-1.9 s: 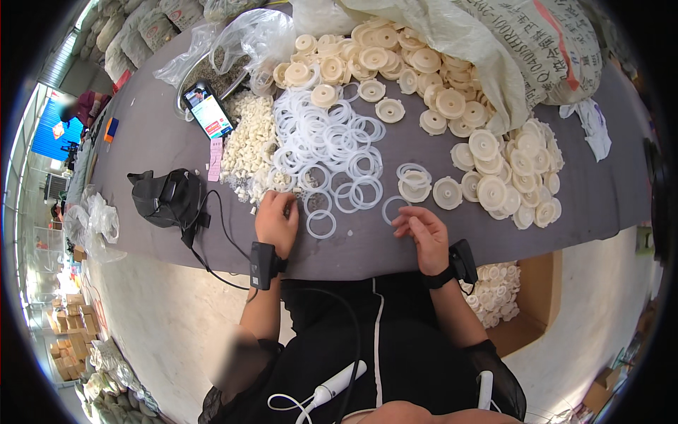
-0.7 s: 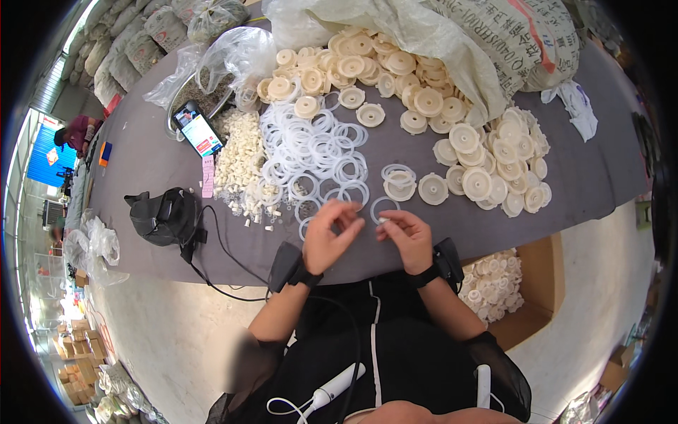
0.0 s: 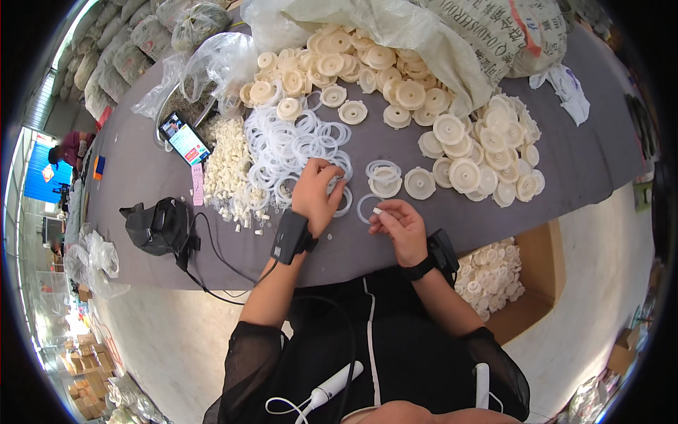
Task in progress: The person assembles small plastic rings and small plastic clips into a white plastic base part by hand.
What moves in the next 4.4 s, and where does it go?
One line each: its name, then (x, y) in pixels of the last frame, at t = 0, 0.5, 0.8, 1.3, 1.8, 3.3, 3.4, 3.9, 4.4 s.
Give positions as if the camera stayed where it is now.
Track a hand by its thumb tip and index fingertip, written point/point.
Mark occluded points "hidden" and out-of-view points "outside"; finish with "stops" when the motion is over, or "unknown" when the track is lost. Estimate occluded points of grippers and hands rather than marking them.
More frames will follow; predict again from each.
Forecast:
cream plastic base disc: (288, 109) (288, 109) (288, 109) (296, 116) (305, 123) (348, 225) (351, 228) (359, 236) (377, 211)
small white plastic clip: (377, 211) (365, 221) (371, 222) (374, 218) (380, 214) (350, 233) (352, 234) hidden hidden
left hand: (338, 183)/(340, 175) (355, 224)/(359, 213) (359, 224)/(362, 215) (296, 119)/(288, 94) (310, 131)/(301, 107) (342, 239)/(345, 214) (345, 240)/(348, 215) (351, 248)/(352, 221) (259, 224)/(258, 220)
right hand: (381, 213)/(378, 207) (369, 224)/(366, 216) (375, 223)/(372, 212) (377, 223)/(374, 215) (383, 218)/(380, 210) (357, 233)/(367, 209) (353, 240)/(360, 214) (360, 241)/(363, 228) (379, 211)/(380, 200)

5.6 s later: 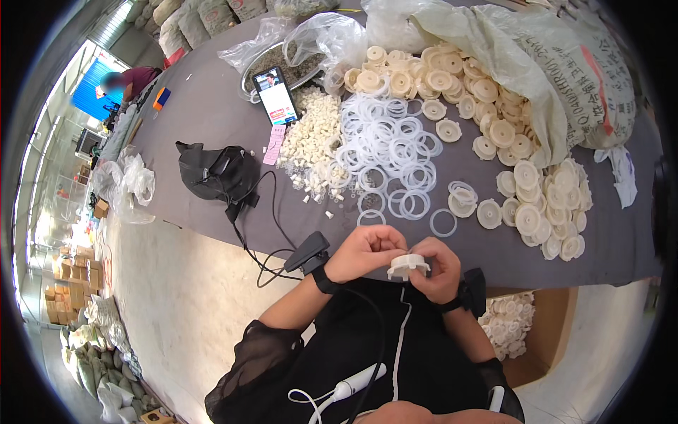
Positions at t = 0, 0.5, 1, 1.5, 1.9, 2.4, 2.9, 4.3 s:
cream plastic base disc: (408, 265) (400, 278) (397, 285) (400, 282) (399, 285) (399, 278) (406, 264) hidden
left hand: (401, 250)/(403, 246) (392, 263)/(395, 260) (388, 271)/(392, 268) (395, 295)/(405, 263) (396, 299)/(401, 269) (397, 291)/(399, 262) (401, 271)/(397, 260) (351, 202)/(350, 197)
right hand: (409, 265)/(414, 255) (401, 280)/(407, 267) (401, 286)/(404, 273) (405, 286)/(408, 273) (408, 284)/(408, 274) (406, 279)/(409, 269) (407, 272)/(413, 259) (486, 222)/(474, 214)

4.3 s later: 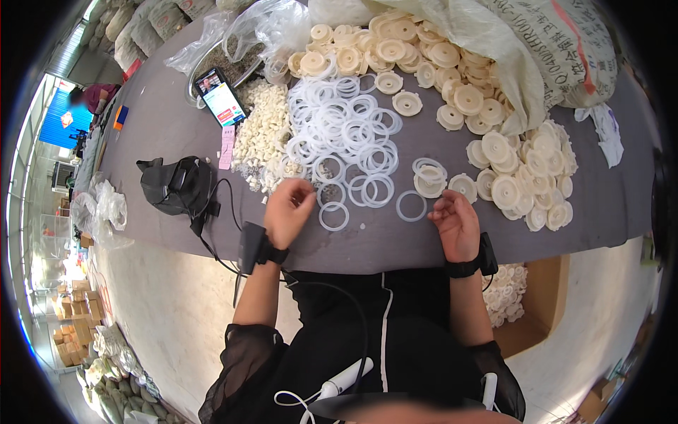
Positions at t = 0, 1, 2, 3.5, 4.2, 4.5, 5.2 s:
cream plastic base disc: (407, 103) (407, 103) (407, 103) (418, 118) (394, 217) (392, 231) (376, 237)
small white plastic clip: hidden (360, 228) (379, 226) (418, 209) (394, 226) (390, 236) hidden
left hand: (311, 197)/(309, 192) (359, 232)/(357, 221) (332, 204)/(334, 193) (412, 124)/(415, 104) (384, 232)/(393, 207) (381, 244)/(390, 215) (365, 249)/(368, 219)
right hand: (460, 200)/(446, 192) (381, 230)/(370, 224) (383, 227)/(380, 218) (419, 214)/(415, 201) (395, 234)/(398, 216) (391, 240)/(400, 220) (372, 247)/(377, 231)

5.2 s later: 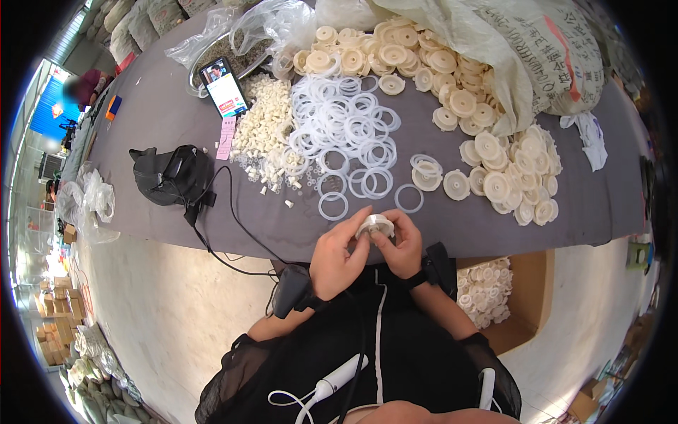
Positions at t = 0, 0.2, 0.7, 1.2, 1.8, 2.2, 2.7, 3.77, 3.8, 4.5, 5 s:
cream plastic base disc: (375, 226) (372, 221) (383, 219) (387, 225) (400, 218) (377, 231) (371, 248) (367, 249) (367, 249) (367, 250) (381, 237)
left hand: (365, 236)/(368, 208) (366, 232)/(368, 205) (372, 233)/(377, 206) (379, 238)/(384, 212) (314, 189)/(315, 185) (336, 202)/(334, 197) (364, 240)/(369, 234) (363, 253)/(366, 236) (363, 253)/(366, 236) (371, 256)/(363, 248) (373, 240)/(369, 229)
right hand: (370, 236)/(374, 222) (372, 227)/(374, 213) (376, 231)/(382, 212) (386, 229)/(389, 217) (399, 219)/(401, 209) (377, 234)/(383, 224) (375, 251)/(378, 240) (378, 252)/(376, 239) (377, 253)/(376, 239) (373, 253)/(374, 240) (379, 242)/(384, 230)

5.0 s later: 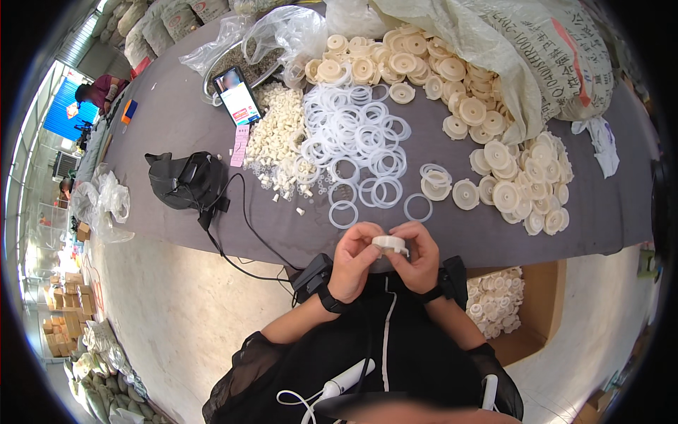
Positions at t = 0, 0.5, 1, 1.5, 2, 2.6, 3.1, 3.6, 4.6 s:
cream plastic base disc: (390, 246) (447, 219) (494, 194) stops
small white plastic clip: hidden hidden hidden hidden (354, 195) (399, 211) (386, 217) (400, 214) (428, 208)
left hand: (382, 249)/(378, 239) (343, 204)/(341, 196) (329, 186)/(329, 175) (331, 185)/(331, 175) (350, 203)/(347, 195) (331, 169)/(333, 163) (370, 220)/(379, 212) (372, 223)/(379, 215) (459, 138)/(447, 115)
right hand: (388, 251)/(393, 240) (496, 205)/(483, 191) (437, 212)/(424, 203) (428, 217)/(417, 209) (392, 218)/(385, 206) (403, 215)/(396, 209) (391, 220)/(391, 214) unknown

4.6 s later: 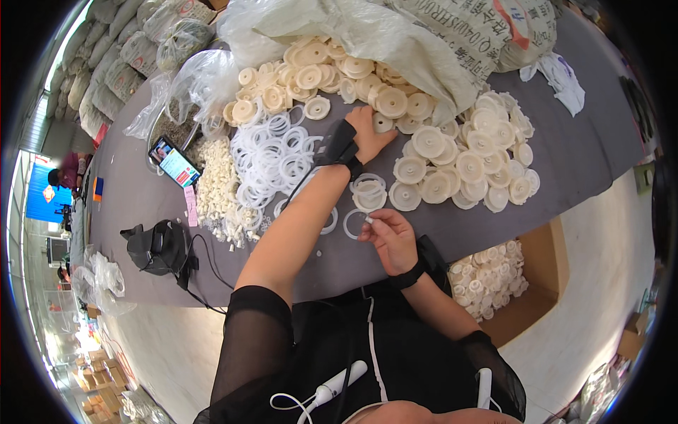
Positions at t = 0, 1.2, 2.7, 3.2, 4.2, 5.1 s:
cream plastic base disc: (381, 123) (332, 239) (355, 250) (321, 292) (322, 295) (325, 300)
small white plastic clip: (370, 220) (337, 243) hidden hidden hidden hidden
left hand: (391, 133)/(374, 113) (329, 253)/(329, 231) (273, 222)/(271, 220) (315, 275)/(315, 272) (323, 301)/(319, 282) (325, 300)/(322, 291)
right hand: (377, 222)/(371, 214) (344, 248)/(341, 239) (359, 246)/(354, 233) (339, 282)/(327, 278) (340, 287)/(332, 279) (336, 291)/(334, 284)

